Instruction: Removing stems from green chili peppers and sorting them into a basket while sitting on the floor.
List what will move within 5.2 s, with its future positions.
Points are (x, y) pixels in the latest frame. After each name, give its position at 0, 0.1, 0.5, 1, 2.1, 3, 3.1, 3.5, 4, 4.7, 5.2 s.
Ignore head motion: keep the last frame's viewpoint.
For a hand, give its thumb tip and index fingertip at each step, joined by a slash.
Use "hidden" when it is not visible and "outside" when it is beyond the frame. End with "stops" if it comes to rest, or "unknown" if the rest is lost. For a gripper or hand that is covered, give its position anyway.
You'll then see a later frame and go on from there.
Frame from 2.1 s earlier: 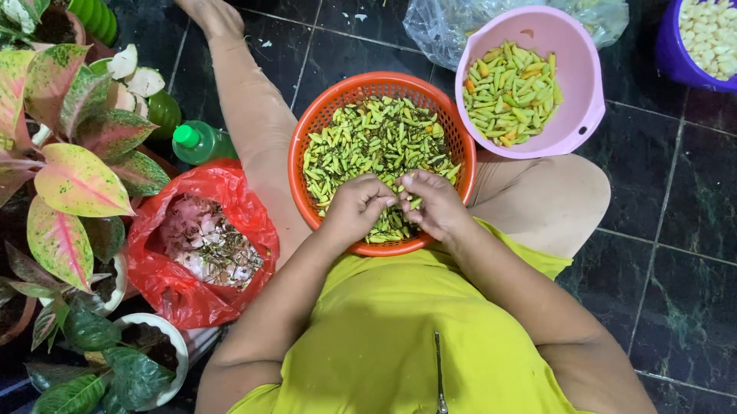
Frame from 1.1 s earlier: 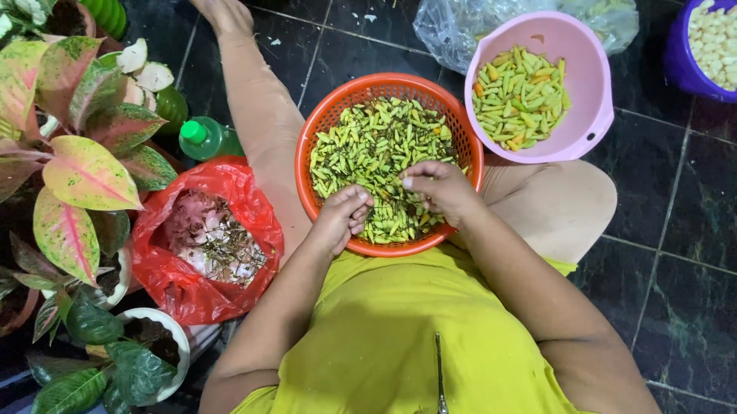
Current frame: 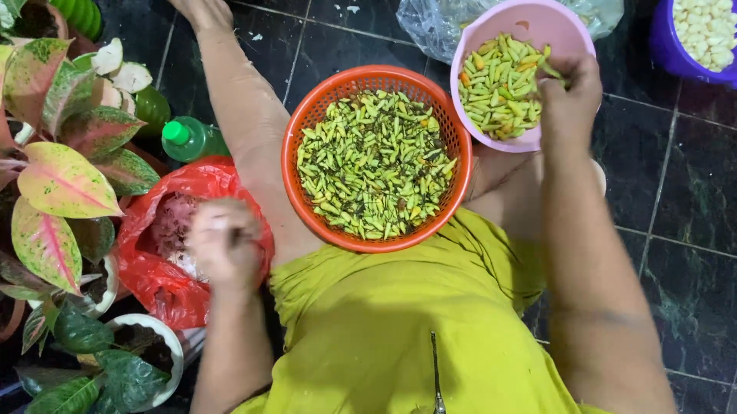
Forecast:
green chili pepper: (550, 71) (548, 87) hidden hidden hidden hidden hidden hidden hidden hidden hidden
green chili pepper: hidden hidden hidden hidden hidden (410, 205) (431, 199) hidden hidden hidden hidden
green chili pepper: hidden hidden hidden hidden hidden hidden hidden hidden (404, 176) (379, 199) (446, 140)
bunch of chili stems: (236, 236) (208, 229) hidden hidden hidden hidden hidden hidden hidden hidden hidden
left hand: (230, 219)/(254, 231) (191, 228)/(207, 233) (206, 236)/(196, 230) (301, 203)/(299, 189) (351, 186)/(359, 181) (391, 189)/(390, 193) (365, 177)/(366, 179) (339, 189)/(342, 190) (348, 187)/(353, 186) (370, 191)/(369, 187) (348, 191)/(350, 190)
right hand: (545, 79)/(556, 67) (530, 95)/(523, 73) (386, 226)/(380, 221) (404, 194)/(396, 182) (389, 234)/(394, 227) (415, 211)/(413, 214) (436, 196)/(425, 194) (416, 153)/(412, 143) (406, 177)/(409, 170) (388, 204)/(386, 201) (447, 147)/(451, 147)

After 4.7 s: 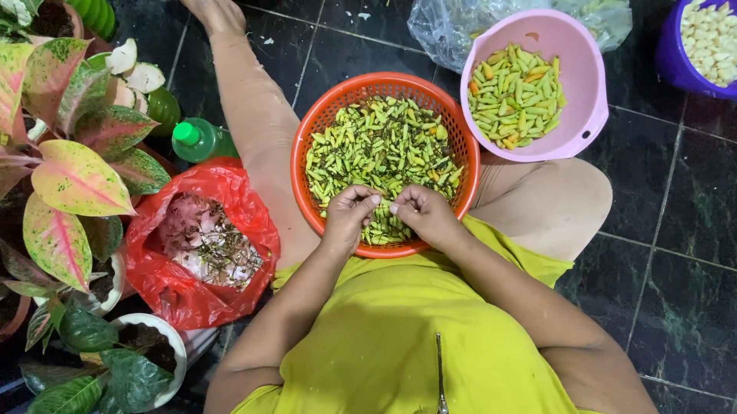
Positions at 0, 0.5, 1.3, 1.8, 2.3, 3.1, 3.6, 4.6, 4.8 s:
green chili pepper: (387, 205) (456, 148) hidden hidden hidden hidden hidden hidden hidden
green chili pepper: hidden hidden hidden hidden hidden hidden hidden (384, 210) (451, 152)
left hand: (379, 196)/(377, 193) (357, 195)/(359, 195) (340, 198)/(346, 180) (387, 206)/(391, 194) (396, 209)/(393, 206) (335, 191)/(338, 206) (348, 197)/(353, 192) (385, 209)/(388, 214) (369, 207)/(381, 199)
right hand: (395, 209)/(394, 207) (458, 155)/(461, 155) (414, 160)/(417, 149) (407, 191)/(398, 181) (396, 200)/(388, 194) (461, 133)/(455, 113) (417, 170)/(408, 149) (388, 214)/(390, 211) (449, 150)/(448, 144)

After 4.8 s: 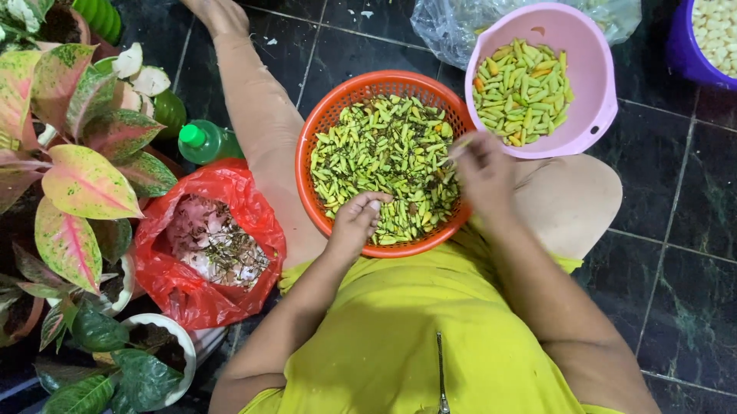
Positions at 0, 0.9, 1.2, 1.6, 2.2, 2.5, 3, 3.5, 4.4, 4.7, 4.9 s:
green chili pepper: hidden hidden hidden hidden hidden hidden (406, 168) (396, 211) hidden hidden hidden
left hand: (374, 206)/(386, 199) (353, 199)/(361, 196) (363, 197)/(367, 195) (389, 206)/(389, 210) (375, 200)/(376, 199) (369, 199)/(374, 194) (359, 201)/(363, 196) (387, 208)/(386, 204) (358, 199)/(364, 202) (357, 205)/(363, 197) (353, 204)/(362, 197)
right hand: (454, 149)/(453, 142) (440, 141)/(436, 131) (420, 181)/(409, 171) (395, 223)/(399, 211) (473, 158)/(471, 155) (462, 128)/(464, 123) (417, 165)/(412, 168) (398, 220)/(400, 211) (500, 137)/(497, 109) (426, 154)/(414, 145) (428, 171)/(425, 168)

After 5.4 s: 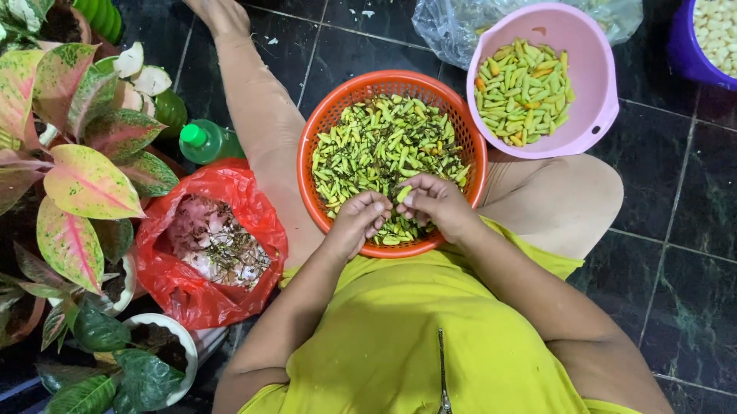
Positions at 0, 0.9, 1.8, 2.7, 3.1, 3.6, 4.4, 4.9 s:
green chili pepper: (404, 193) (401, 200) (439, 174) hidden hidden hidden hidden hidden
green chili pepper: hidden hidden hidden (417, 169) (400, 194) (395, 200) hidden hidden
left hand: (382, 203)/(387, 205) (382, 208)/(388, 204) (376, 207)/(380, 204) (375, 198)/(380, 195) (386, 206)/(385, 196) (385, 209)/(384, 205) (365, 196)/(374, 188) (366, 197)/(373, 185)
right hand: (405, 199)/(400, 185) (402, 204)/(397, 194) (432, 181)/(438, 170) (413, 178)/(412, 171) (394, 198)/(396, 192) (398, 192)/(402, 196) (416, 159)/(423, 157) (410, 176)/(411, 167)

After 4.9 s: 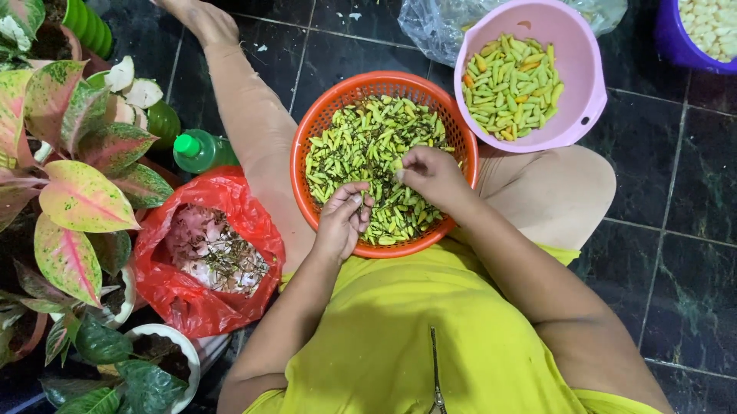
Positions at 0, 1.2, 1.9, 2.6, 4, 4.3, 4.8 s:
green chili pepper: (400, 174) (386, 203) (467, 129) hidden hidden hidden hidden
green chili pepper: hidden hidden hidden hidden (396, 173) (399, 193) (397, 185)
left hand: (359, 198)/(366, 186) (374, 204)/(375, 200) (356, 201)/(356, 198) (318, 194)/(320, 192) (350, 190)/(355, 182) (386, 195)/(386, 187) (350, 186)/(348, 185)
right hand: (402, 176)/(402, 167) (395, 207)/(390, 199) (475, 146)/(471, 132) (344, 201)/(332, 175) (401, 178)/(398, 169) (405, 200)/(404, 186) (404, 185)/(388, 174)

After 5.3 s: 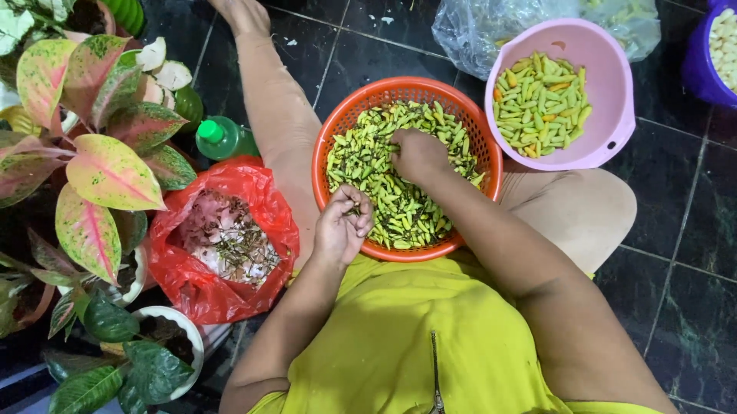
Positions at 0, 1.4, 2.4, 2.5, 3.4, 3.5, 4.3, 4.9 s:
green chili pepper: hidden hidden hidden hidden hidden hidden (426, 191) (418, 209)
bunch of chili stems: (354, 210) hidden (391, 211) (391, 212) (373, 211) (375, 211) (385, 214) (392, 216)
left hand: (352, 204)/(355, 199) (406, 208)/(407, 205) (412, 210)/(415, 202) (409, 210)/(415, 204) (373, 201)/(377, 201) (373, 202)/(379, 199) (407, 207)/(411, 201) (408, 218)/(408, 213)
right hand: (393, 153)/(393, 145) (422, 209)/(424, 203) (419, 216)/(420, 208) (418, 217)/(419, 211) (483, 136)/(478, 131) (466, 142)/(457, 142) (432, 197)/(427, 184) (422, 204)/(425, 208)

